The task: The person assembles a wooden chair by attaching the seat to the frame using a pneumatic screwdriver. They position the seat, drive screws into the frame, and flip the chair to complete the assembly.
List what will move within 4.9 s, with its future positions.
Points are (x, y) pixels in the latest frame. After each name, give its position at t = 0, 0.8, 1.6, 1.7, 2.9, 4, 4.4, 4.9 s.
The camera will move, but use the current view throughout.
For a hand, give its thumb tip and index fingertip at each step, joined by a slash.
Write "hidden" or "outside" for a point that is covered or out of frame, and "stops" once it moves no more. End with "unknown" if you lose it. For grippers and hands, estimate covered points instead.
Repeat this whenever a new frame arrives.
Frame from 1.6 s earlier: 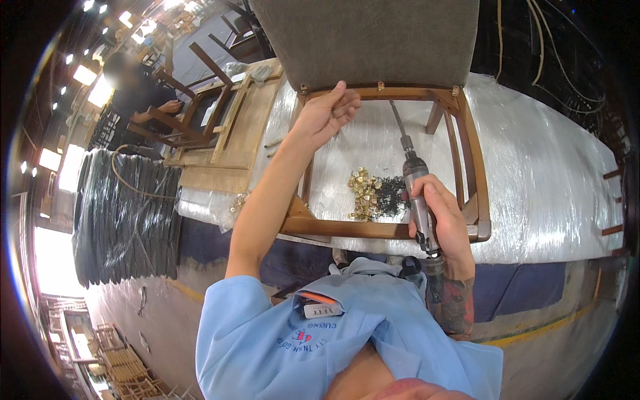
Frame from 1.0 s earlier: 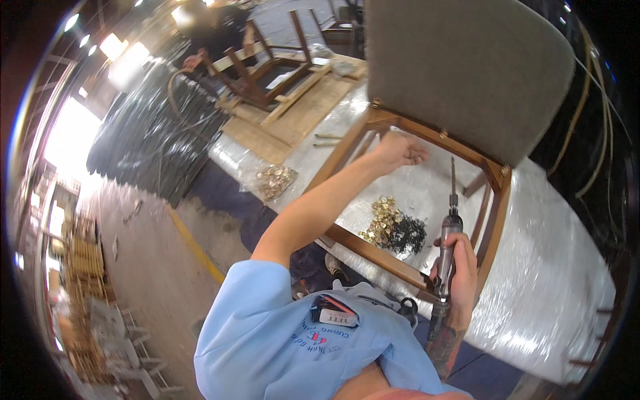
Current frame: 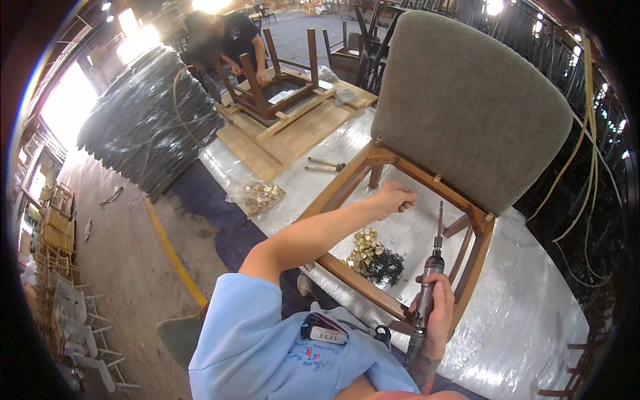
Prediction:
pneumatic screwdriver: (429, 285) (433, 289) (430, 289) (430, 287) (459, 301) (469, 305) stops
left hand: (415, 195)/(413, 201) (431, 192)/(427, 201) (443, 190)/(432, 204) (443, 189)/(432, 204) (456, 214)/(449, 229) (482, 206)/(469, 211) (484, 207)/(469, 209) (483, 212)/(472, 214)
right hand: (441, 282)/(426, 282) (452, 281)/(435, 286) (447, 283)/(433, 289) (447, 283)/(432, 289) (479, 295)/(463, 294) stops

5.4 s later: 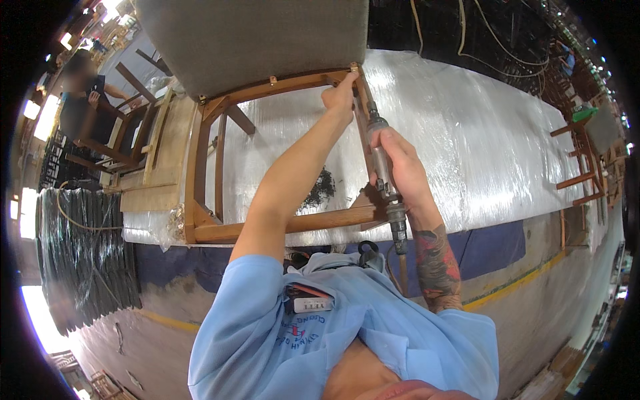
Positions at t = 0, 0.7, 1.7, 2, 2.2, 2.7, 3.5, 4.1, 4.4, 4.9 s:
pneumatic screwdriver: (383, 160) (372, 137) (372, 133) (373, 128) (372, 128) (375, 129) (355, 161) (328, 161) (328, 161) (313, 161)
left hand: (355, 72)/(348, 83) (352, 72)/(350, 85) (352, 76)/(352, 87) (354, 71)/(355, 86) (351, 71)/(352, 86) (310, 100)/(314, 102) (307, 67)/(311, 75) (292, 67)/(291, 76) (303, 66)/(300, 73) (300, 72)/(296, 87)
right hand: (386, 130)/(374, 145) (374, 105)/(361, 119) (380, 97)/(369, 108) (379, 95)/(368, 106) (377, 94)/(366, 105) (381, 94)/(370, 106) (354, 124)/(345, 137) (317, 121)/(312, 136) (328, 125)/(317, 141) (314, 126)/(299, 140)

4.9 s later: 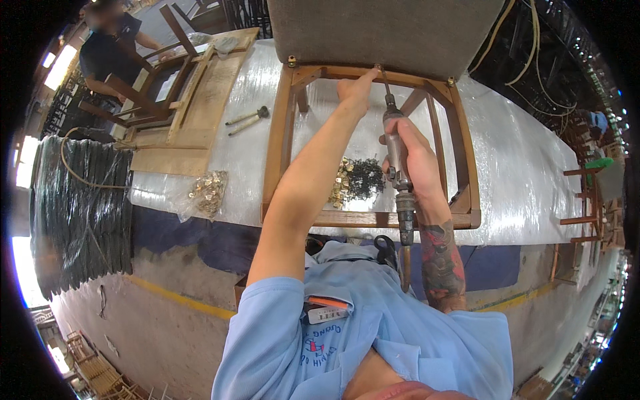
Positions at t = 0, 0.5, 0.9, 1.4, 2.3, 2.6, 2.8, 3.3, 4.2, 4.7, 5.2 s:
pneumatic screwdriver: (397, 150) (395, 143) (397, 138) (393, 129) (397, 122) (443, 184) (423, 169) (414, 154) (401, 150) (412, 154) (430, 176)
left hand: (371, 71)/(363, 82) (377, 72)/(367, 85) (379, 70)/(368, 84) (378, 70)/(371, 87) (364, 81)/(369, 80) (373, 81)/(377, 78) (359, 60)/(368, 59) (359, 56)/(374, 54) (346, 56)/(352, 56) (364, 59)/(364, 58) (385, 66)/(380, 63)
right hand: (404, 121)/(388, 130) (401, 113)/(385, 122) (403, 105)/(388, 114) (399, 94)/(384, 109) (395, 89)/(384, 99) (422, 117)/(409, 121) (417, 140)/(403, 145) (410, 125)/(400, 133) (397, 120)/(389, 129) (408, 122)/(400, 131) (423, 137)/(413, 142)

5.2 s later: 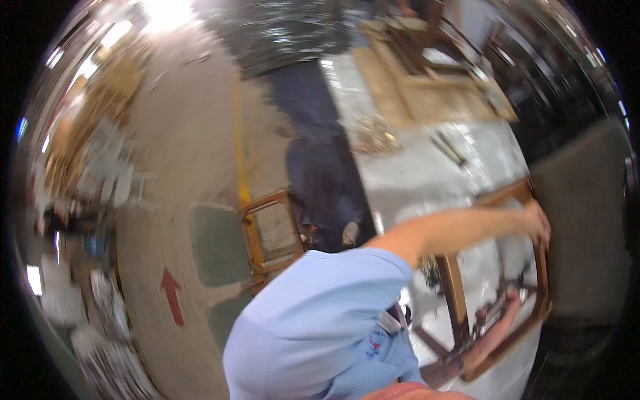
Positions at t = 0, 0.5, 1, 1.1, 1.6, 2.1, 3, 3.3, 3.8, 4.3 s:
pneumatic screwdriver: (490, 318) (499, 304) (496, 329) (493, 331) (510, 376) (551, 375) (576, 322) (576, 321) (588, 307) (597, 282)
left hand: (545, 241)/(545, 235) (549, 215)/(541, 236) (518, 312)/(499, 317) (521, 311)/(501, 317) (527, 326)/(510, 356) (498, 216)/(505, 212) (487, 209)/(489, 213) (483, 211)/(485, 219) (490, 217)/(492, 223) (490, 209)/(495, 220)
right hand: (514, 298)/(507, 293) (514, 300)/(504, 293) (505, 342)/(521, 321) (490, 365)/(525, 349) (498, 380)/(539, 355) (561, 356)/(569, 368) (573, 299)/(587, 303) (573, 299)/(587, 300) (581, 287)/(585, 291) (592, 267)/(589, 273)

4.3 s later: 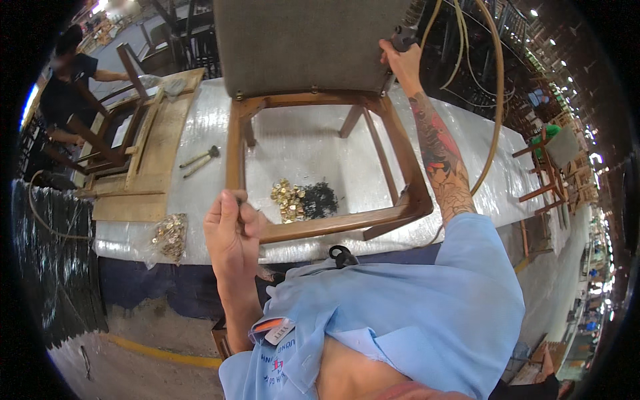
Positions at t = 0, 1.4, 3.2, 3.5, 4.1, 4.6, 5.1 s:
pneumatic screwdriver: (403, 38) (293, 63) (267, 47) (278, 71) (303, 126) (341, 103) (341, 106)
left hand: (226, 196)/(243, 191) (207, 95)/(231, 98) (216, 75)/(236, 80) (195, 259)/(206, 252) (326, 238)/(319, 239) (326, 214)/(327, 218) (291, 160)/(296, 153)
right hand: (382, 41)/(387, 46) (296, 74)/(292, 34) (245, 50)/(253, 37) (231, 45)/(236, 42) (300, 122)/(306, 116) (318, 98)/(323, 98) (321, 96)/(329, 101)

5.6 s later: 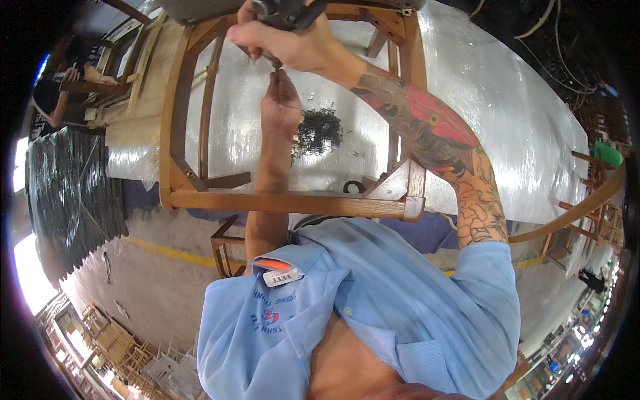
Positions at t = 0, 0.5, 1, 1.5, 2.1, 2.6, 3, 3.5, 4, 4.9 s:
pneumatic screwdriver: (285, 14) (285, 28) outside outside outside outside outside outside outside hidden
wooden chair with grey backrest: (320, 20) (320, 20) (320, 20) (320, 20) (320, 20) (320, 20) (320, 20) (320, 20) (217, 89) (211, 49)
small black screw: (277, 72) (271, 78) (273, 59) outside hidden hidden hidden hidden hidden hidden
left hand: (268, 79)/(275, 70) (268, 81)/(276, 73) (262, 69)/(267, 57) (244, 92)/(269, 78) (225, 131)/(241, 117) (246, 118)/(262, 108) (249, 119)/(260, 115) (239, 161)/(248, 161) (218, 181)/(224, 179) (157, 153)/(182, 143)
right hand: (233, 33)/(248, 35) (241, 17)/(254, 20) outside unknown

